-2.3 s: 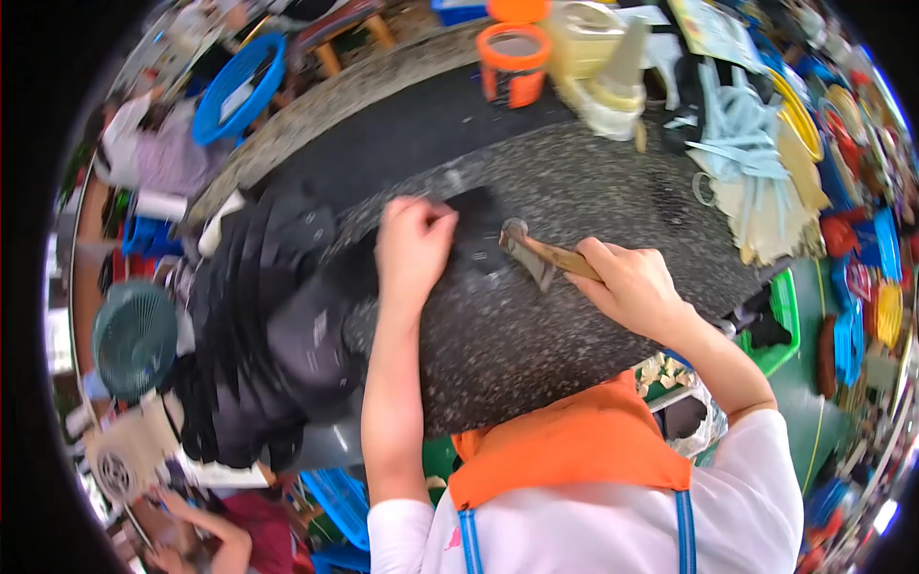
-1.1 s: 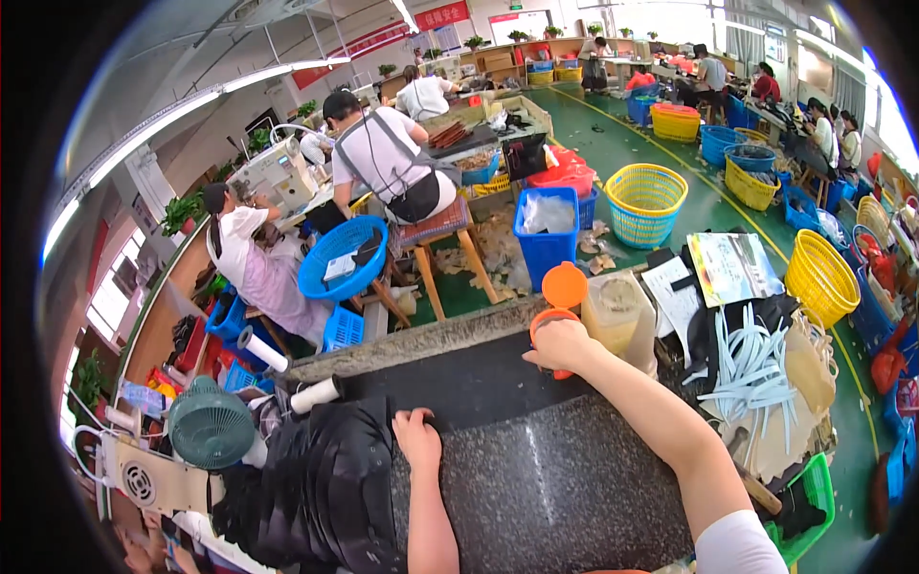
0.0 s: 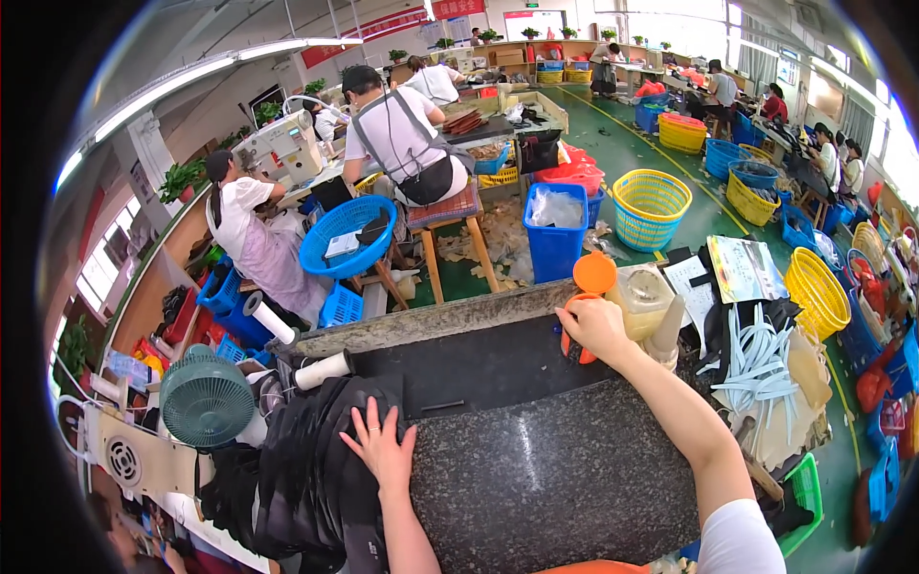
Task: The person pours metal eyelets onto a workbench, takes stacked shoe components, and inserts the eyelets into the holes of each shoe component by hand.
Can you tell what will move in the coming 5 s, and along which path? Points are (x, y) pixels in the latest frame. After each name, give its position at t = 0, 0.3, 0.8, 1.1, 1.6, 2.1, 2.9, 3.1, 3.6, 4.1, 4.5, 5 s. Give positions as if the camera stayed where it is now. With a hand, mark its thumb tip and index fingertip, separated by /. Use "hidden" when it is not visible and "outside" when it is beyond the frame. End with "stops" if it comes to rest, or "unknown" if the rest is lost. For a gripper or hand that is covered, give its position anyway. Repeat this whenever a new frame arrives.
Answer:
stack of black shoe uppers: (230, 491) (230, 491) (230, 491) (230, 491) (230, 491) (243, 478) (236, 474) (237, 471) (203, 480) (458, 496) (499, 498) (397, 457)
left hand: (414, 431)/(396, 413) (369, 433)/(352, 416) (361, 433)/(346, 418) (357, 438)/(341, 424) (412, 487)/(380, 454) (258, 492)/(218, 459) (240, 474)/(221, 437) (252, 487)/(225, 454) (180, 489)/(167, 474) (438, 506)/(442, 491) (512, 509)/(486, 449) (397, 540)/(341, 405)
right hand: (559, 311)/(575, 320) (558, 306)/(575, 318) (614, 354)/(628, 372) (645, 448)/(659, 453) (663, 437)/(671, 436) (687, 430)/(691, 425) (682, 433)/(679, 427) (666, 441)/(667, 434) (662, 446)/(664, 443) (609, 490)/(610, 462) (555, 526)/(544, 506) outside

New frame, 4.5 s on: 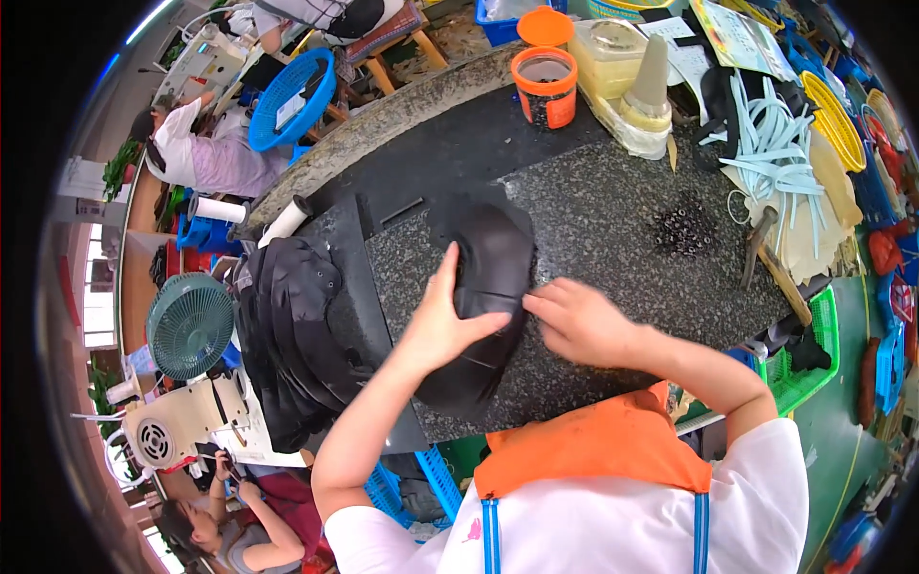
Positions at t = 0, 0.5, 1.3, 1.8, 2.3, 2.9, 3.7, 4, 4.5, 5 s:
stack of black shoe uppers: (481, 301) (319, 275) (562, 310) (554, 314) (555, 312) (555, 309) (563, 307) (565, 309) (567, 299) (558, 303)
left hand: (495, 313)/(454, 245) (290, 381)/(247, 241) (591, 329)/(589, 264) (596, 302)/(594, 288) (587, 282)/(589, 282) (590, 291)/(586, 289) (600, 301)/(609, 294) (603, 311)/(603, 299) (604, 306)/(601, 295) (595, 301)/(600, 291)
right hand: (549, 330)/(531, 303) (560, 453)/(535, 447) (659, 243)/(663, 236) (633, 271)/(639, 262) (624, 272)/(628, 261) (612, 285)/(607, 262) (612, 310)/(607, 281) (619, 317)/(618, 292) (692, 271)/(683, 264) (615, 316)/(618, 271)

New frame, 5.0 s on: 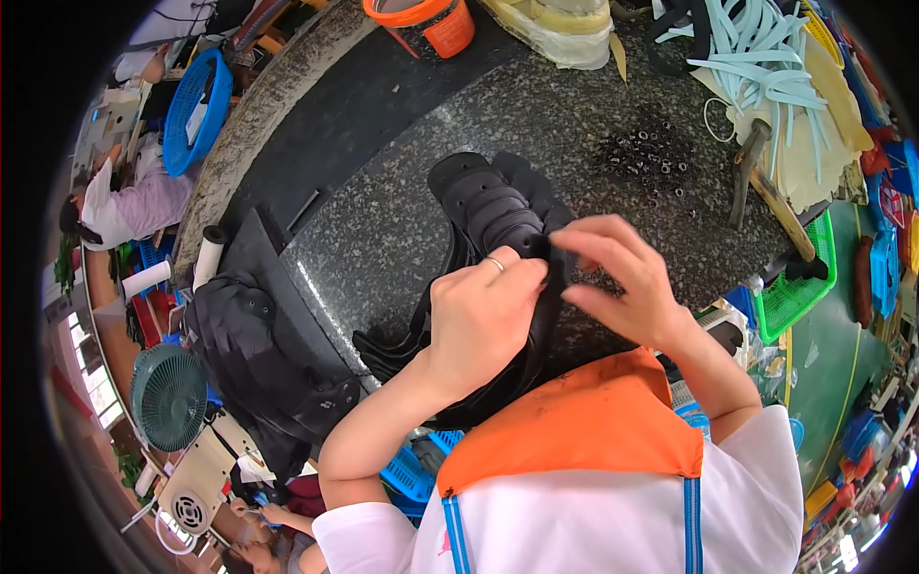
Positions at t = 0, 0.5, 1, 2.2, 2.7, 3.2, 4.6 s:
left hand: (537, 281)/(540, 271) (539, 338)/(532, 307) (534, 358)/(541, 357) (532, 303)/(531, 283) (532, 293)/(534, 277) (532, 278)/(529, 264) (535, 312)/(529, 299)
right hand: (568, 293)/(560, 241) (571, 342)/(570, 320) (582, 351)/(569, 328) (625, 238)/(623, 224) (564, 283)/(548, 268) (617, 176)/(604, 149) (645, 306)/(659, 292)

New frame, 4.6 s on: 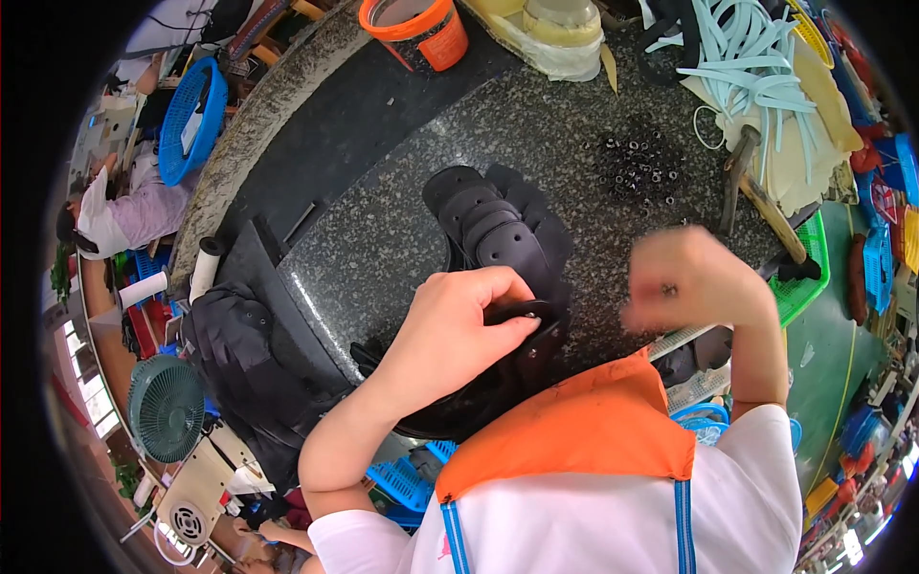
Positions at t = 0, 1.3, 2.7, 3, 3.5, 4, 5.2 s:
left hand: (530, 324)/(524, 310) (503, 276)/(503, 254) (528, 282)/(522, 273) (519, 270)/(507, 262) (494, 269)/(479, 215) (503, 285)/(507, 255) (503, 255)/(492, 239)
right hand: (639, 314)/(653, 301) (605, 185)/(591, 169) (554, 279)/(517, 262) (619, 175)/(607, 148) (611, 170)/(612, 164) (508, 272)/(497, 257) (612, 178)/(605, 161)

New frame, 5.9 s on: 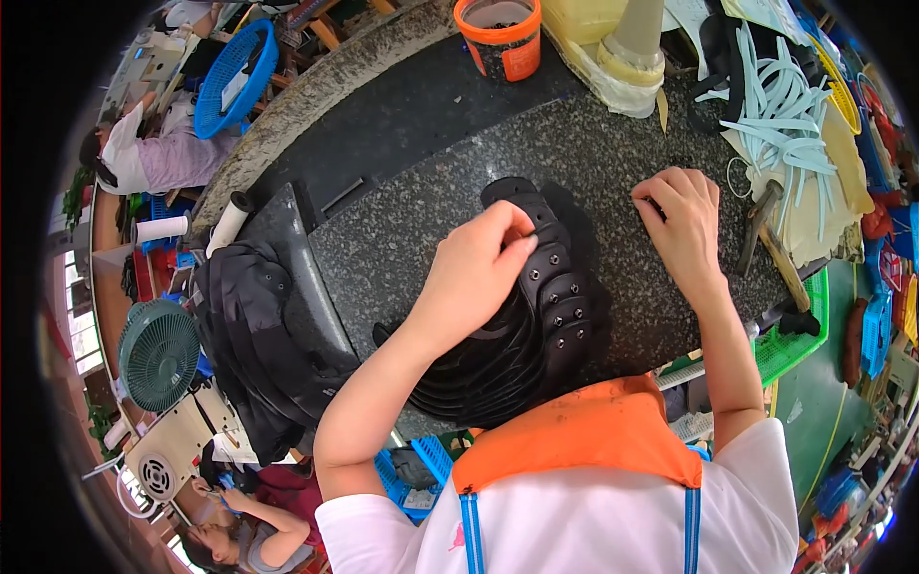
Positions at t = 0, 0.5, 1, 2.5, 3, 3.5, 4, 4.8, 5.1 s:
stack of black shoe uppers: (517, 316) (520, 317) (527, 319) (519, 316) (524, 317) (521, 321) (546, 327) (532, 323) (536, 320)
left hand: (532, 239)/(527, 223) (544, 257)/(545, 248) (566, 262)/(563, 250) (509, 227)/(500, 202) (527, 246)/(532, 215) (520, 243)/(517, 234) (529, 248)/(522, 239) (546, 246)/(544, 235) (564, 256)/(560, 237)
right hand: (644, 201)/(646, 197) (554, 254)/(546, 242) (572, 260)/(563, 241) (630, 254)/(635, 246) (581, 213)/(581, 213) (554, 263)/(564, 251) (545, 268)/(544, 248) (584, 253)/(582, 238) (579, 269)/(562, 247)

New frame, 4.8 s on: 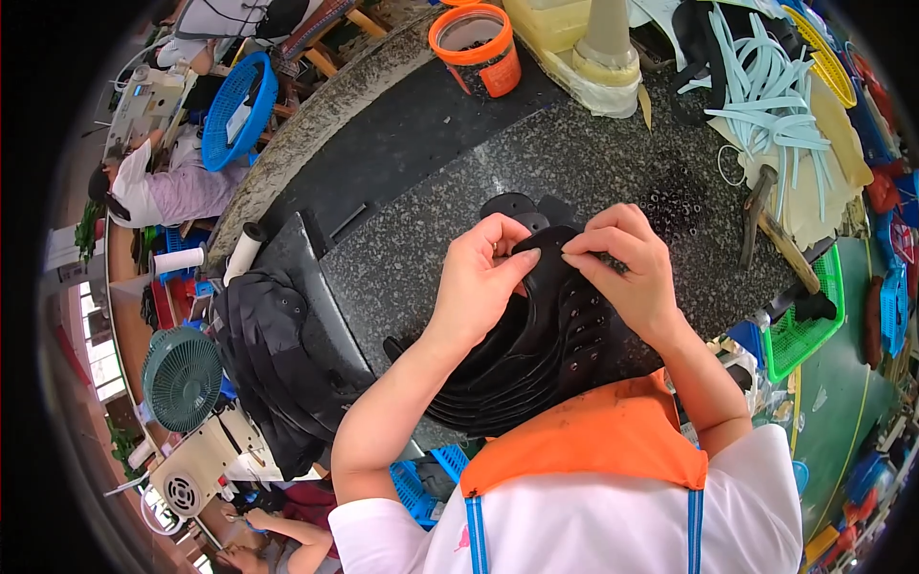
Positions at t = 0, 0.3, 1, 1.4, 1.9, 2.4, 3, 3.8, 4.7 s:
left hand: (540, 255)/(537, 244) (557, 262)/(553, 245) (558, 257)/(554, 244) (544, 256)/(531, 244) (554, 258)/(549, 250) (522, 247)/(506, 224) (502, 232)/(517, 238) (532, 262)/(534, 252) (547, 247)/(546, 235)
right hand: (577, 258)/(573, 244) (575, 274)/(554, 254) (651, 207)/(646, 191) (650, 206)/(645, 192) (646, 206)/(649, 198) (643, 204)/(647, 197) (526, 247)/(529, 236) (549, 250)/(536, 236) (630, 208)/(629, 193)

